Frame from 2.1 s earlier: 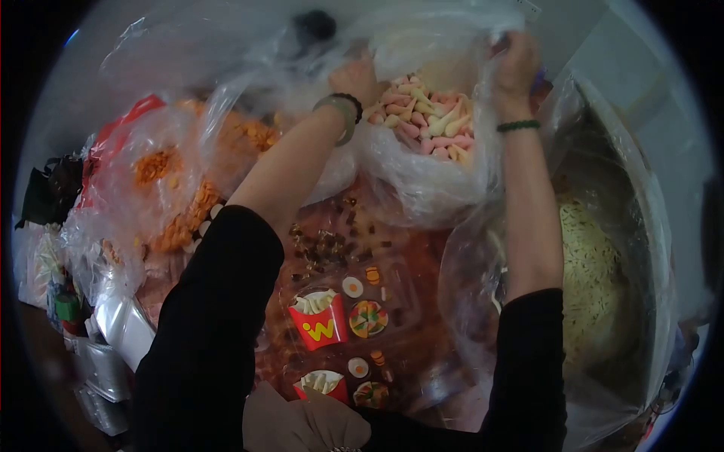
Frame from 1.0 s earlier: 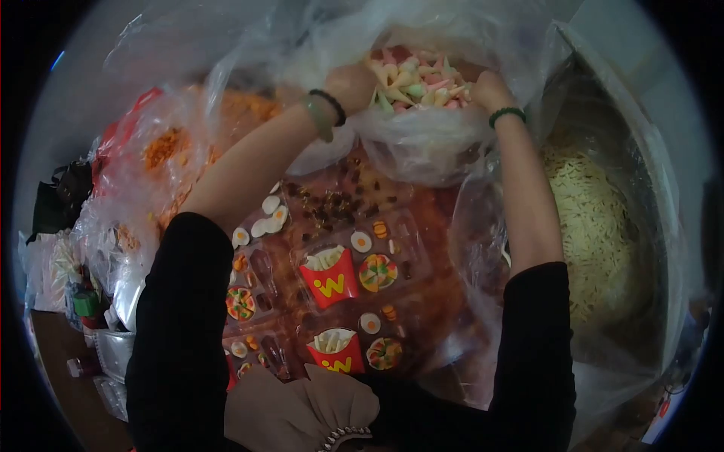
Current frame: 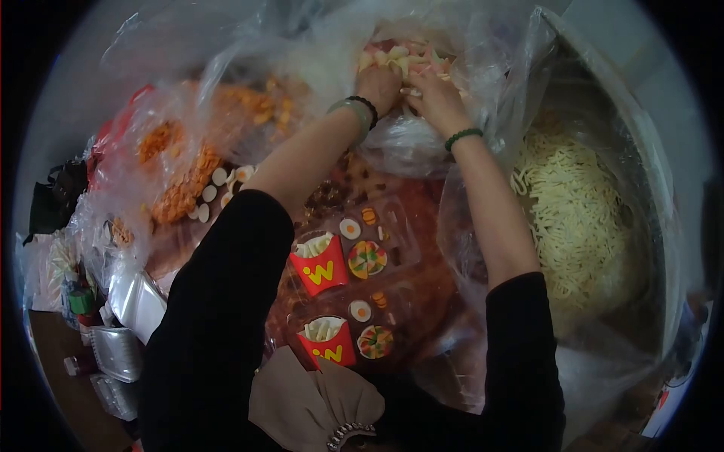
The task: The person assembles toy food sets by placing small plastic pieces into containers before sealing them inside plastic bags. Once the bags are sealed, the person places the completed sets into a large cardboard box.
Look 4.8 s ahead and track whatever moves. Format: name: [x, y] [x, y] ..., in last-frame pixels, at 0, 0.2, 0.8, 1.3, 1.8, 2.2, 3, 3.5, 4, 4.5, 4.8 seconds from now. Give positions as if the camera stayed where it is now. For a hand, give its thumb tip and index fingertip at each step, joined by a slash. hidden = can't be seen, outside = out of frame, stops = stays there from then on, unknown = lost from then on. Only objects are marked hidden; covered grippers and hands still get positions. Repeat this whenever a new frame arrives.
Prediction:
pale toy ice cream cone: hidden hidden hidden [402, 324] hidden hidden [374, 353] stops
pale toy ice cream cone: hidden hidden hidden [305, 280] [270, 328] [259, 248] [241, 277] stops
pale toy ice cream cone: hidden hidden hidden [295, 345] [264, 389] [235, 356] [250, 360] stops
left hand: [392, 89]/[389, 73] [391, 91]/[386, 75] [362, 108]/[365, 99] [283, 316]/[311, 303] [251, 366]/[273, 350] [245, 350]/[252, 341] outside [133, 407]/[120, 403] [138, 400]/[125, 395] stops
right hand: [410, 95]/[406, 82] [407, 104]/[406, 94] [411, 228]/[395, 222] [395, 311]/[409, 281] [265, 342]/[258, 316] [230, 246]/[240, 215] [148, 434]/[137, 402] [123, 382]/[120, 360] [120, 377]/[122, 361] stops

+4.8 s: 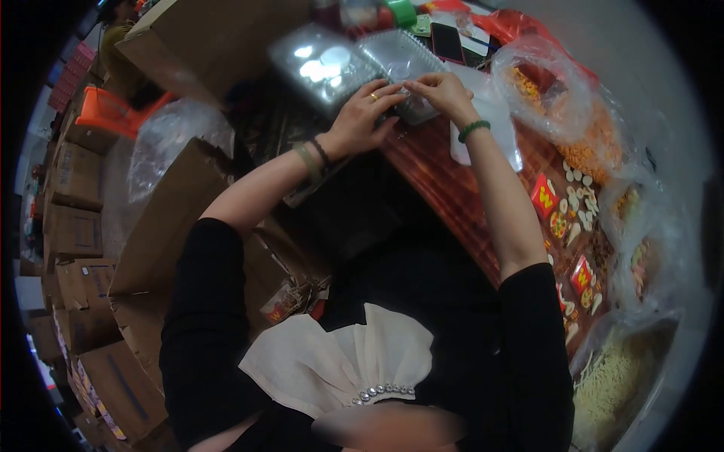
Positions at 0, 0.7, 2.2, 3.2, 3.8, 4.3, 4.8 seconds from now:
clear plastic lid: hidden [406, 69] [402, 70] [494, 213] [553, 236] [531, 248] [521, 240]
left hand: [393, 119]/[405, 97] [400, 107]/[405, 87] [392, 113]/[401, 95] [398, 114]/[398, 88] [540, 216]/[545, 215] [478, 187]/[476, 182] [478, 150]/[478, 132]
right hand: [403, 85]/[413, 89] [429, 72]/[433, 69] [413, 95]/[416, 92] [526, 219]/[524, 222] [524, 266]/[581, 220] [534, 272]/[573, 222] [505, 272]/[531, 218]

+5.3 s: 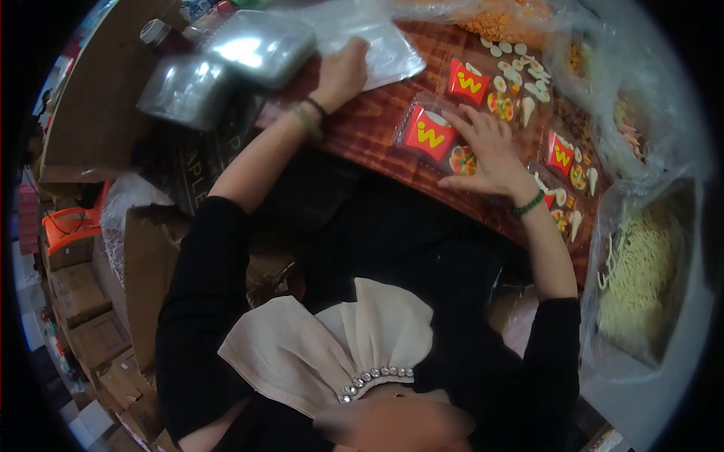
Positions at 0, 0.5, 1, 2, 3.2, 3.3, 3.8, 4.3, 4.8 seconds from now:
clear tray of toy fries and pizza: [452, 145] [454, 150] [440, 146] [415, 133] [422, 245] [421, 237] [431, 239] [429, 224] [421, 231]
clear plastic lid: [451, 142] [453, 148] [441, 144] [415, 132] [422, 246] [421, 238] [431, 239] [429, 224] [421, 231]
small clear sealable bag: [368, 51] [366, 54] [374, 68] [380, 94] [423, 233] [422, 227] [431, 235] [430, 222] [421, 230]
left hand: [369, 54]/[366, 48] [378, 80]/[372, 76] [388, 106]/[387, 98] [402, 139]/[408, 123] [399, 152]/[407, 151] [406, 149]/[413, 151] [422, 164]/[432, 159] [402, 176]/[410, 161] [408, 215]/[411, 189]
right hand: [444, 184]/[449, 115] [451, 179]/[447, 117] [443, 172]/[432, 115] [408, 169]/[436, 101] [468, 142]/[470, 144] [460, 142]/[467, 131] [431, 153]/[427, 144] [480, 181]/[478, 170] [471, 205]/[477, 203]

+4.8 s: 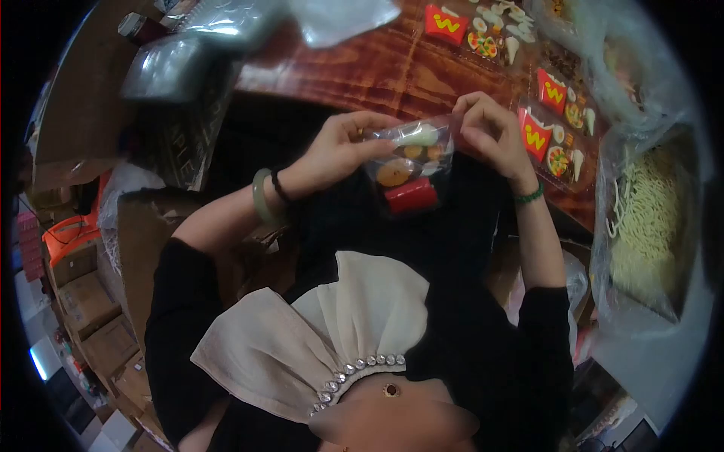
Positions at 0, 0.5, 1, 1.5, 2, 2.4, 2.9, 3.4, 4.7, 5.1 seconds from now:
pale toy ice cream cone: [419, 137] [414, 141] [408, 128] [417, 126] [469, 178] [470, 220] [467, 215] stops
clear tray of toy fries and pizza: [409, 167] [410, 179] [411, 171] [410, 172] [435, 175] [427, 202] stops
clear plastic lid: [409, 167] [410, 179] [411, 171] [410, 172] [435, 175] [427, 202] stops
clear plastic lid: hidden hidden hidden hidden hidden hidden hidden hidden [204, 22] outside
small clear sealable bag: [409, 165] [410, 176] [411, 171] [410, 172] [435, 175] [427, 202] stops
left hand: [392, 148]/[395, 125] [382, 148]/[390, 109] [382, 144]/[385, 121] [386, 145]/[389, 121] [413, 217]/[444, 193] [382, 210]/[400, 192] [334, 171]/[345, 148] [292, 95]/[297, 73] [201, 50]/[193, 37] [210, 2]/outside
right hand: [460, 134]/[466, 131] [459, 148]/[451, 123] [462, 121]/[454, 112] [454, 115]/[455, 119] [509, 115]/[468, 165] [459, 202]/[462, 180] [559, 257]/[563, 250] [470, 73]/[474, 70] [234, 9]/[237, 6] outside

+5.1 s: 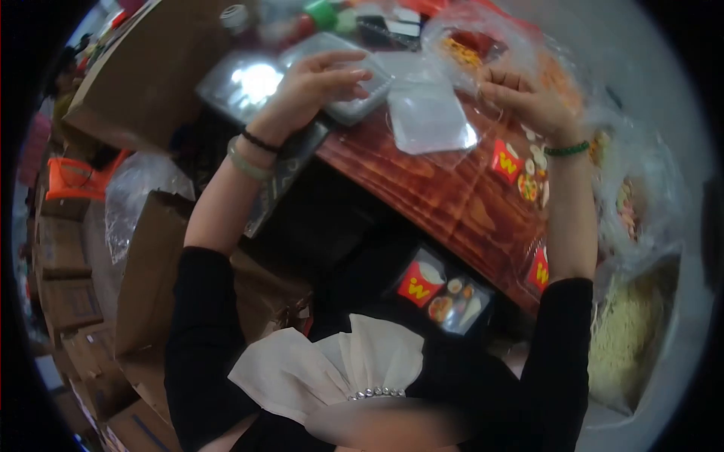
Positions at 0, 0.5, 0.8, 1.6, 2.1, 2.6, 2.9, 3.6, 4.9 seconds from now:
clear tray of toy fries and pizza: [520, 172] [520, 172] [520, 172] [510, 176] [511, 182] [485, 171] [483, 170] [479, 165] [478, 306]
clear plastic lid: [452, 96] [519, 159] [511, 171] [508, 175] [509, 180] [483, 170] [481, 169] [477, 165] [475, 302]
small clear sealable bag: hidden hidden [432, 104] [435, 109] [430, 108] [430, 111] [429, 112] [438, 123] [481, 288]
left hand: [357, 72]/[363, 60] [465, 137]/[454, 108] [427, 136]/[423, 123] [432, 127]/[430, 124] [443, 124]/[431, 128] [432, 132]/[431, 123] [438, 138]/[433, 127] [450, 147]/[450, 139] [487, 217]/[494, 208]
right hand: [483, 90]/[481, 97] [514, 197]/[529, 138] [504, 199]/[514, 152] [500, 197]/[511, 153] [504, 209]/[511, 157] [487, 197]/[483, 145] [484, 196]/[480, 147] [475, 190]/[477, 138] [535, 223]/[524, 227]

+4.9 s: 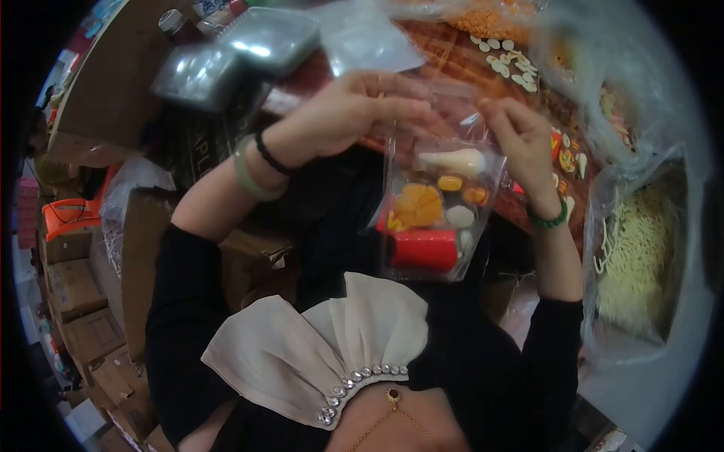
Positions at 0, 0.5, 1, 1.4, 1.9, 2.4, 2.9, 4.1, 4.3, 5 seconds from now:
pale toy ice cream cone: [452, 162] [432, 153] [432, 165] [424, 164] [426, 166] [419, 170] [482, 257] [446, 233] stops
clear tray of toy fries and pizza: [438, 212] [417, 201] [417, 205] [409, 206] [410, 209] [404, 211] [423, 227] [408, 221] stops
clear plastic lid: [438, 212] [417, 201] [417, 205] [409, 206] [410, 209] [404, 211] [423, 227] [408, 221] stops
clear plastic lid: hidden hidden hidden hidden hidden hidden hidden [253, 37] [251, 35] [516, 57]
small clear sealable bag: [439, 192] [417, 196] [417, 199] [409, 204] [411, 206] [404, 211] [423, 227] [408, 221] stops
left hand: [417, 106]/[432, 102] [415, 125]/[420, 119] [398, 147]/[405, 135] [370, 134]/[378, 133] [395, 151]/[403, 140] [382, 142]/[393, 144] [430, 293]/[462, 276] [268, 79]/[265, 62] [267, 75]/[265, 59] [433, 32]/[441, 32]
right hand: [486, 108]/[479, 119] [426, 122]/[419, 110] [528, 126]/[517, 119] [462, 187]/[461, 187] [453, 164]/[455, 154] [461, 179]/[460, 181] [486, 187]/[450, 192] [270, 51]/[285, 45] [276, 52]/[284, 49] [543, 65]/[543, 49]

